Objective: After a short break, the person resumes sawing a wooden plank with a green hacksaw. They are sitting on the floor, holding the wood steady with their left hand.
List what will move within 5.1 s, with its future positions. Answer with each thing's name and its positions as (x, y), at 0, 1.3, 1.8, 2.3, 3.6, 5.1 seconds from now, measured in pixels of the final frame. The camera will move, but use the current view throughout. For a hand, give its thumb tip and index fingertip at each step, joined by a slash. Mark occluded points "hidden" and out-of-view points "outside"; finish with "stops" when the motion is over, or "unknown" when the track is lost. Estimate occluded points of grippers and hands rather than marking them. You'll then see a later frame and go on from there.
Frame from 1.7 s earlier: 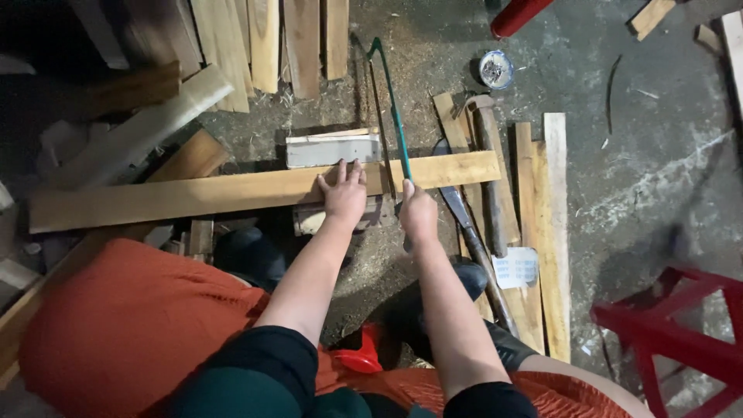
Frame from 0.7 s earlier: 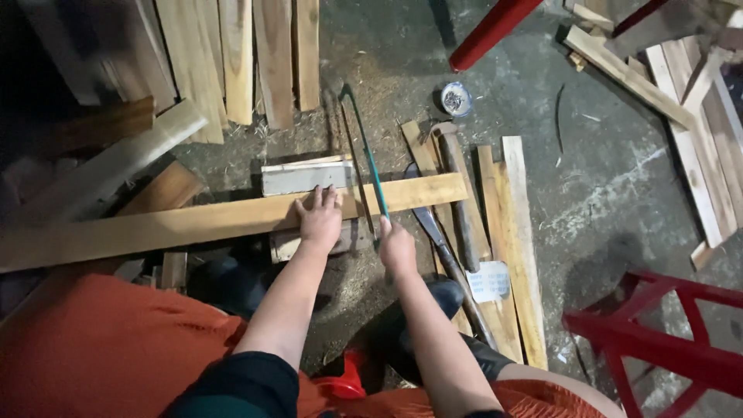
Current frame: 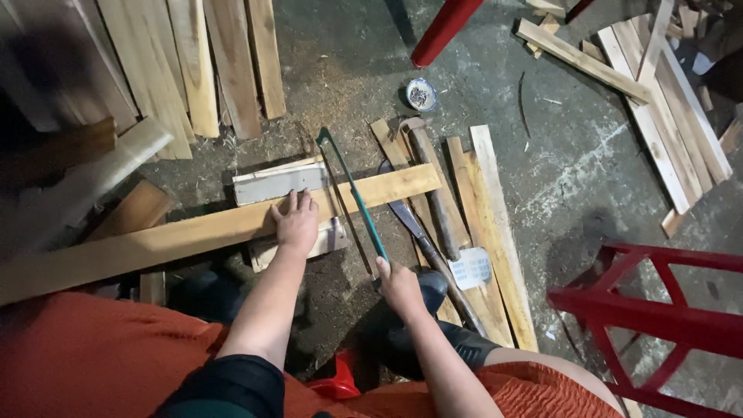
green hacksaw: (355, 193) (368, 176) (355, 202) (352, 203) (341, 192) (347, 203)
left hand: (306, 218)/(315, 206) (296, 221)/(301, 201) (290, 230)/(302, 200) (295, 222)/(302, 198) (303, 222)/(305, 200) (303, 219)/(307, 208)
right hand: (379, 258)/(381, 271) (397, 289)/(405, 258) (388, 290)/(392, 262) (386, 292)/(390, 265) (373, 276)/(374, 246) (370, 296)/(374, 264)

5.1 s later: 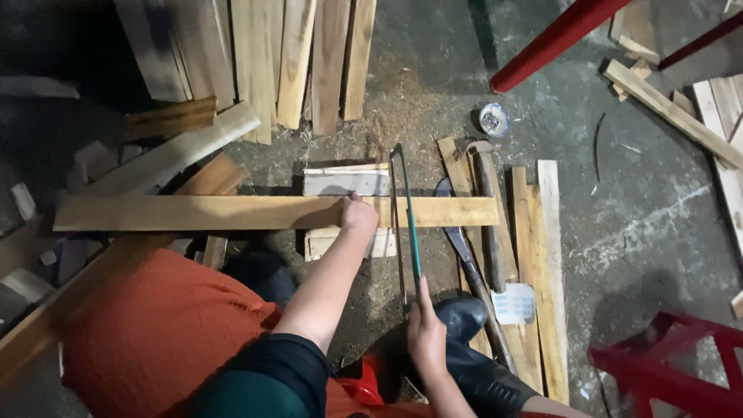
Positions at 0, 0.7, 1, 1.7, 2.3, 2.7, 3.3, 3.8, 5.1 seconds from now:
green hacksaw: (410, 211) (404, 209) (409, 180) (414, 199) (414, 170) (417, 201) (410, 213) (409, 161) (412, 218)
long light wooden plank: (276, 212) (258, 214) (267, 213) (271, 210) (266, 210) (313, 203) (277, 209) (278, 219) (273, 219)
left hand: (360, 219)/(364, 209) (355, 209)/(349, 199) (361, 214)/(360, 213) (358, 213)/(360, 203) (357, 214)/(357, 211) (356, 209)/(357, 193) (360, 240)/(359, 211) (353, 240)/(353, 228) (353, 241)/(353, 228)
right hand: (416, 309)/(425, 278) (407, 307)/(413, 275) (408, 281)/(413, 240) (417, 295)/(429, 263) (419, 260)/(423, 218) (419, 291)/(428, 256) (415, 287)/(418, 276) (405, 237)/(410, 243) (409, 303)/(419, 301)

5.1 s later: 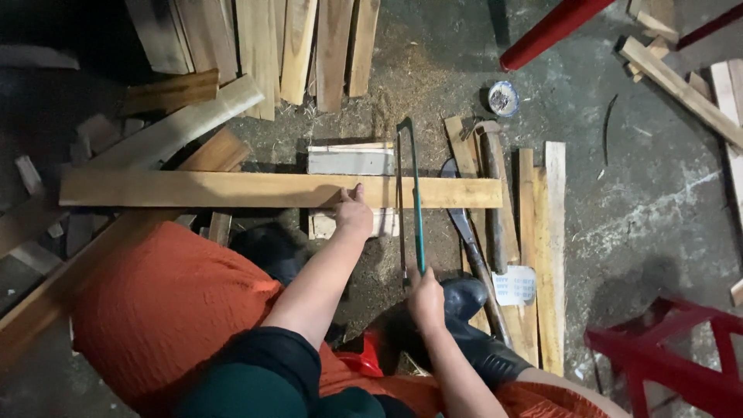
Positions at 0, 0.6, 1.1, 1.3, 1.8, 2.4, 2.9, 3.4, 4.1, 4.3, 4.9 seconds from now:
green hacksaw: (416, 193) (410, 193) (412, 145) (415, 195) (416, 140) (416, 152) (413, 199) (417, 143) (415, 189) stops
long light wooden plank: (282, 190) (277, 191) (280, 194) (278, 191) (282, 192) (286, 191) (280, 189) (282, 191) (269, 198) (274, 201) (281, 204)
left hand: (359, 214)/(359, 202) (363, 212)/(360, 189) (363, 215)/(361, 190) (364, 216)/(363, 194) (366, 215)/(363, 192) (363, 216)/(360, 191) (364, 214)/(360, 188) (361, 220)/(361, 198) (367, 218)/(364, 206) (357, 207)/(354, 194) (342, 208)/(349, 183)
right hand: (411, 273)/(421, 272) (409, 273)/(416, 276) (404, 222)/(407, 229) (412, 274)/(417, 278) (409, 216)/(412, 221) (406, 230)/(408, 235) (408, 278)/(415, 283) (402, 219)/(409, 226) (412, 267)/(419, 270) (412, 263)/(421, 264) (410, 271)/(411, 265)

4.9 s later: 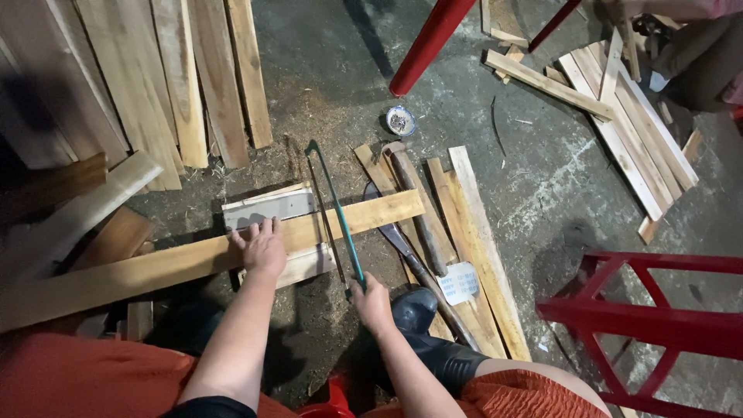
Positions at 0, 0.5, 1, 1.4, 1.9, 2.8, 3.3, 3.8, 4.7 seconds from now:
green hacksaw: (338, 209) (334, 202) (339, 202) (336, 201) (333, 206) (331, 190) (344, 197) (341, 206) (339, 210)
left hand: (272, 245)/(275, 220) (278, 251)/(274, 218) (302, 246)/(287, 221) (298, 244)/(286, 219) (294, 237)/(288, 219) (287, 234)/(290, 219) stops
right hand: (348, 284)/(350, 278) (355, 275)/(356, 268) (358, 275)/(358, 273) (354, 279)/(358, 278) (355, 284)/(362, 279) (360, 249)/(357, 254) (370, 265)/(365, 267) (366, 272)/(364, 273) (364, 282)/(365, 283)

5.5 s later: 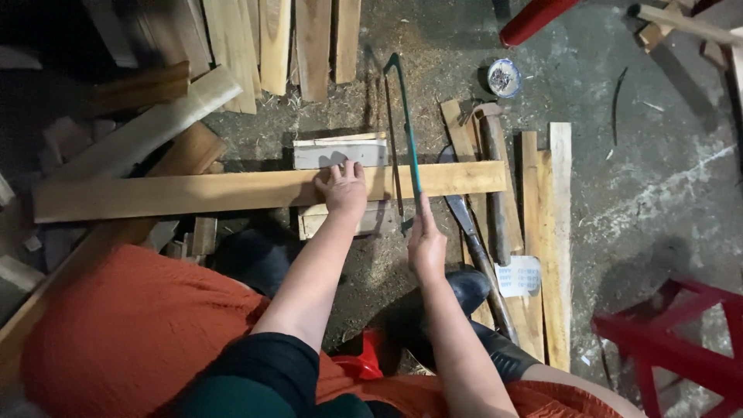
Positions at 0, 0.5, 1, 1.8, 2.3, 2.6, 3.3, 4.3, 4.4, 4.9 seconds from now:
green hacksaw: (409, 128) (408, 136) (411, 160) (413, 160) (409, 130) (411, 163) (412, 173) (408, 147) (404, 126) (410, 166)
right hand: (417, 220)/(422, 194) (414, 231)/(420, 203) (411, 267)/(421, 237) (407, 261)/(420, 234) (404, 229)/(417, 200) (406, 261)/(419, 235) (409, 273)/(422, 244) (410, 242)/(420, 214) (400, 219)/(412, 193) (411, 264)/(422, 237)

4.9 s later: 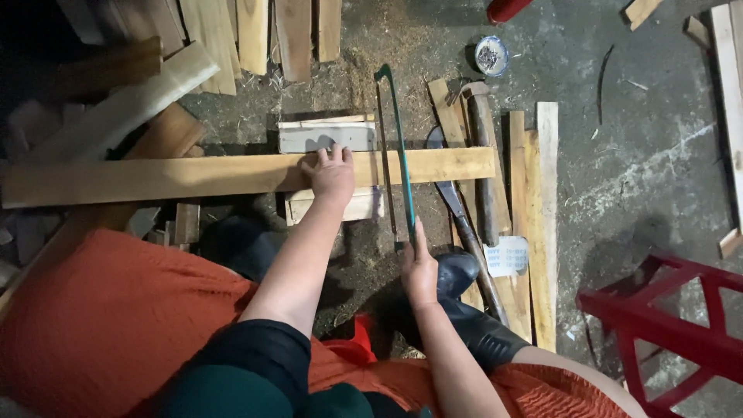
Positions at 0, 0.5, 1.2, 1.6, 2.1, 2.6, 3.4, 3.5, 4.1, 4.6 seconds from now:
green hacksaw: (401, 146) (395, 95) (392, 93) (399, 137) (393, 91) (410, 92) (399, 101) (398, 101) (395, 99) (398, 127)
right hand: (404, 246)/(415, 219) (397, 192)/(406, 165) (392, 189)/(402, 161) (400, 235)/(411, 207) (394, 183)/(403, 158) (411, 197)/(423, 175) (398, 201)/(409, 179) (397, 201)/(408, 179) (396, 192)/(404, 172) (398, 226)/(410, 202)

